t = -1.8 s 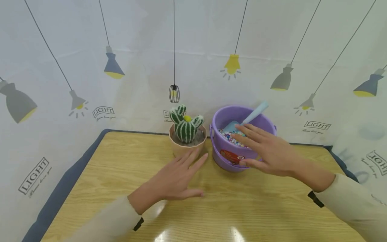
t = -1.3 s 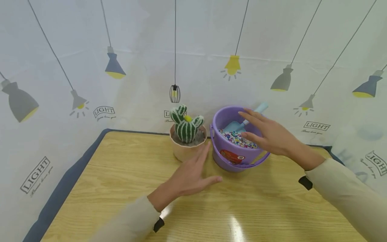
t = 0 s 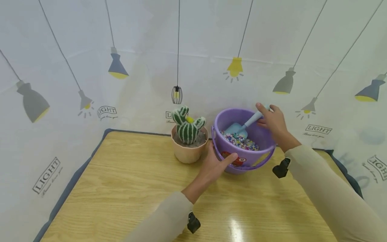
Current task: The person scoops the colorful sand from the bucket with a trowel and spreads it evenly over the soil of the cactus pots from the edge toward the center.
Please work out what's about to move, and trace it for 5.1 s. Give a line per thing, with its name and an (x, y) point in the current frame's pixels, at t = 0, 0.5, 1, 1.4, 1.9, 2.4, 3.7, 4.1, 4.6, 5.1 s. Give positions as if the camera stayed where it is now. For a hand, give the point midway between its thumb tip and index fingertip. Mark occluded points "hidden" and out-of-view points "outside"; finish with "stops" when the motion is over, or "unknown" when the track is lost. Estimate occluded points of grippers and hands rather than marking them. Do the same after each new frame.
right hand: (263, 104) (259, 104) (252, 109) (250, 109) (246, 112) (247, 113) (249, 114) (250, 113) (254, 112) (258, 110)

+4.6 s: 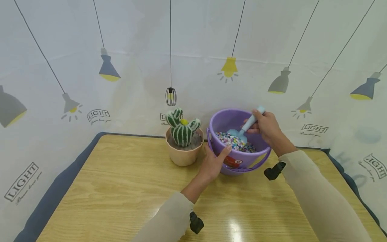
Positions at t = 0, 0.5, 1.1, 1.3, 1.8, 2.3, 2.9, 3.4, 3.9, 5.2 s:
light blue plastic trowel: (242, 131) (243, 128) (247, 123) (248, 121) (250, 120) (256, 124) (258, 130) (259, 136) (260, 141) (250, 159)
left hand: (218, 141) (217, 141) (217, 141) (216, 141) (214, 142) (207, 148) (190, 147) (181, 141) (180, 136) (181, 140)
right hand: (249, 113) (253, 110) (260, 107) (263, 107) (268, 105) (278, 111) (281, 120) (284, 129) (287, 137) (279, 150)

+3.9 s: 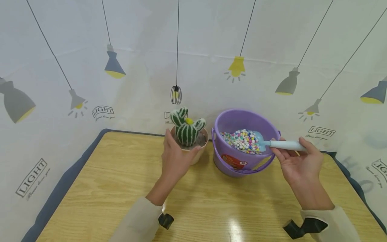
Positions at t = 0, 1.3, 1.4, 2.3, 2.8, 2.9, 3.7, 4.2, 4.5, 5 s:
light blue plastic trowel: (266, 143) (255, 161) (254, 162) (242, 168) (242, 166) (242, 166) (243, 166) (242, 166) (241, 165) (239, 164)
peach pot with striped cactus: (189, 143) (188, 144) (188, 145) (189, 153) (190, 158) (190, 161) (193, 172) (195, 178) stops
left hand: (184, 136) (185, 139) (185, 140) (184, 147) (183, 151) (183, 152) (186, 160) (188, 163) stops
right hand: (294, 139) (285, 153) (283, 154) (268, 156) (268, 154) (268, 154) (268, 152) (268, 150) (266, 149) (263, 147)

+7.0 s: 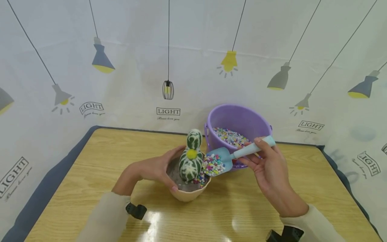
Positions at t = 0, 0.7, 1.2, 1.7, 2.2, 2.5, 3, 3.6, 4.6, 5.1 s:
light blue plastic trowel: (232, 156) (232, 153) (231, 152) (231, 149) (231, 146) (230, 145) (231, 144) (244, 136) (253, 124) (252, 121)
peach pot with striped cactus: (189, 174) (190, 174) (191, 173) (190, 173) (189, 173) (190, 172) (190, 172) (191, 171) (191, 168) (191, 166)
right hand: (254, 137) (254, 136) (253, 134) (251, 133) (251, 131) (250, 131) (252, 129) (271, 121) (274, 106) (267, 102)

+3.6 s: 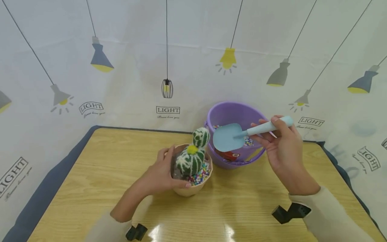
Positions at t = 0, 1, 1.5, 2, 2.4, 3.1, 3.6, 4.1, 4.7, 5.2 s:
light blue plastic trowel: (244, 134) (252, 121) (252, 118) (251, 118) (247, 118) (244, 124) (245, 127) (244, 129) (242, 129) (242, 126)
peach pot with striped cactus: (191, 169) (191, 166) (191, 164) stops
right hand: (270, 118) (274, 103) (267, 99) (263, 99) (254, 102) (246, 109) (249, 108) (249, 107) (252, 106) (253, 106)

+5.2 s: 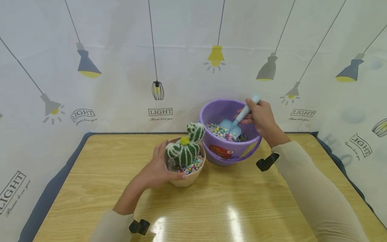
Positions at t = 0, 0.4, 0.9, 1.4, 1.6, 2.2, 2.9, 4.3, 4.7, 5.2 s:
light blue plastic trowel: (235, 123) (236, 119) (239, 114) (246, 114) (247, 117) (248, 123) (245, 133) (240, 148) (239, 151) (234, 154)
right hand: (244, 102) (247, 100) (254, 97) (265, 98) (267, 100) (269, 106) (265, 115) (259, 131) (259, 134) (254, 136)

